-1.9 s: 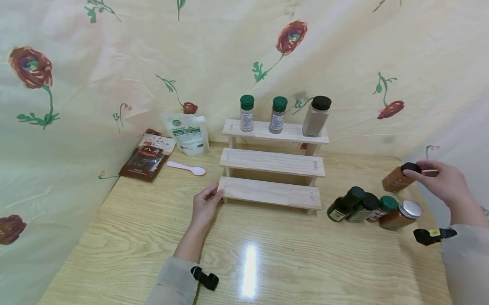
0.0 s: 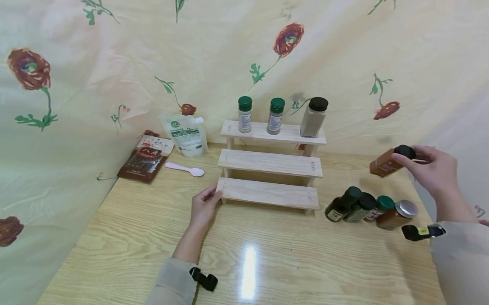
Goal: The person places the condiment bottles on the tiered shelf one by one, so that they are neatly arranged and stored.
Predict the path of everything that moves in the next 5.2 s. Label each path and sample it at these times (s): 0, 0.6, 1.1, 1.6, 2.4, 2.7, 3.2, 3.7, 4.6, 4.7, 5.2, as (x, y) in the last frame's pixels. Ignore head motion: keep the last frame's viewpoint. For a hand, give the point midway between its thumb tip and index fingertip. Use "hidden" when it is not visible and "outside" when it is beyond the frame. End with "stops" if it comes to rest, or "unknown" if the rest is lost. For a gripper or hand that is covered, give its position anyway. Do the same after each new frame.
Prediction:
red spice jar with black lid: (390, 161) (379, 156) (368, 156) (357, 155) (333, 152) (325, 152) (310, 150) (292, 149) (265, 145) (261, 145) (247, 144)
right hand: (410, 151) (396, 147) (384, 146) (370, 146) (344, 143) (334, 143) (317, 140) (301, 138) (270, 136) (266, 137) (251, 137)

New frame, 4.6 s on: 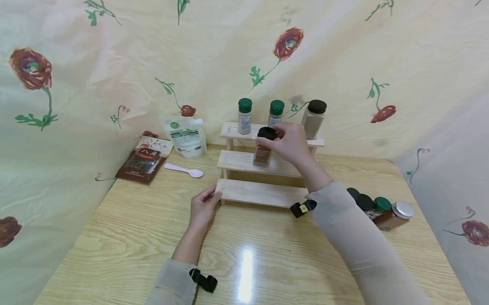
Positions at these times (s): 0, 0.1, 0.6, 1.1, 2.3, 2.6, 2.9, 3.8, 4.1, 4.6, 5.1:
red spice jar with black lid: (264, 147) (260, 146) (247, 146) stops
dark sauce bottle: (352, 193) (352, 193) (352, 193) (352, 193) (352, 193) (352, 193) (352, 193) (352, 193) (352, 193) (348, 207) (348, 207)
right hand: (269, 137) (266, 138) (251, 138) (248, 135) (280, 151) (291, 154) (302, 157) (342, 173) (351, 180) (357, 193) (352, 199)

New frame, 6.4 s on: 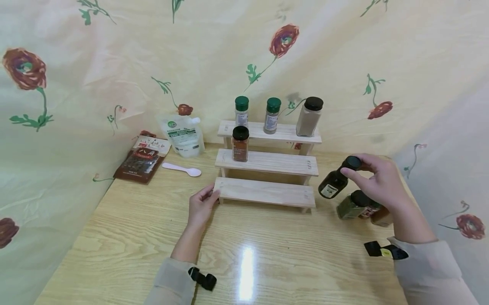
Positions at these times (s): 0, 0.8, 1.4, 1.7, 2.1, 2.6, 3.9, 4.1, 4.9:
dark sauce bottle: (338, 179) (321, 165) (305, 153) (295, 149) (286, 147) (273, 144) stops
right hand: (353, 168) (335, 154) (316, 143) (304, 136) (293, 133) (279, 130) (299, 149) (307, 153) (333, 166)

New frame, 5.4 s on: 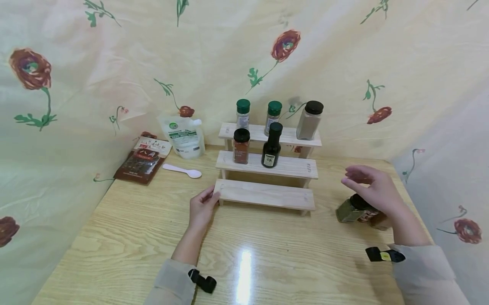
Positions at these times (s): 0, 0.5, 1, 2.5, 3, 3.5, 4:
green herb jar with black lid: (352, 208) (352, 208) (353, 208) (342, 171) (326, 162) (313, 156) (307, 155)
right hand: (351, 176) (363, 194) (366, 202) (356, 164) (339, 155) (323, 149) (316, 146)

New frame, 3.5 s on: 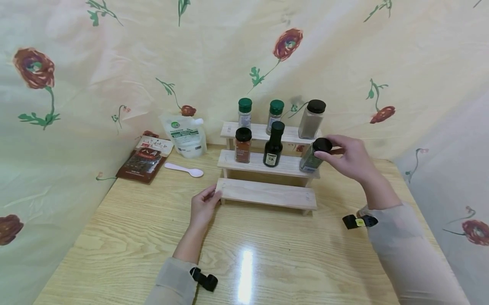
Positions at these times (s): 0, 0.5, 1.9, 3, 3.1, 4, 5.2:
small green-capped shaker with red and white label: (372, 211) (372, 211) (372, 211) (375, 209) (375, 209) (372, 202) (335, 191)
right hand: (326, 149) (318, 146) (356, 175) (384, 200) (385, 201) (383, 198) (347, 187)

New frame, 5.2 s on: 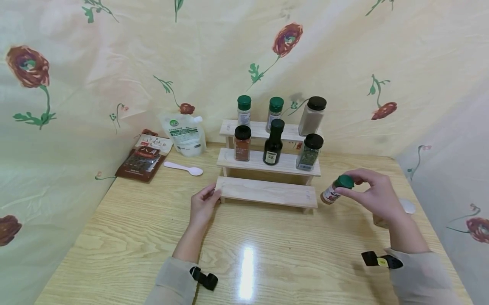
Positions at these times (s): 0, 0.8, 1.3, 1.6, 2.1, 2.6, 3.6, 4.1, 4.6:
small green-capped shaker with red and white label: (336, 190) (314, 186) (298, 184) (289, 183) (273, 181) (258, 178) (253, 179) stops
right hand: (348, 185) (323, 182) (306, 179) (296, 179) (278, 177) (263, 173) (273, 183) (298, 188) (324, 190)

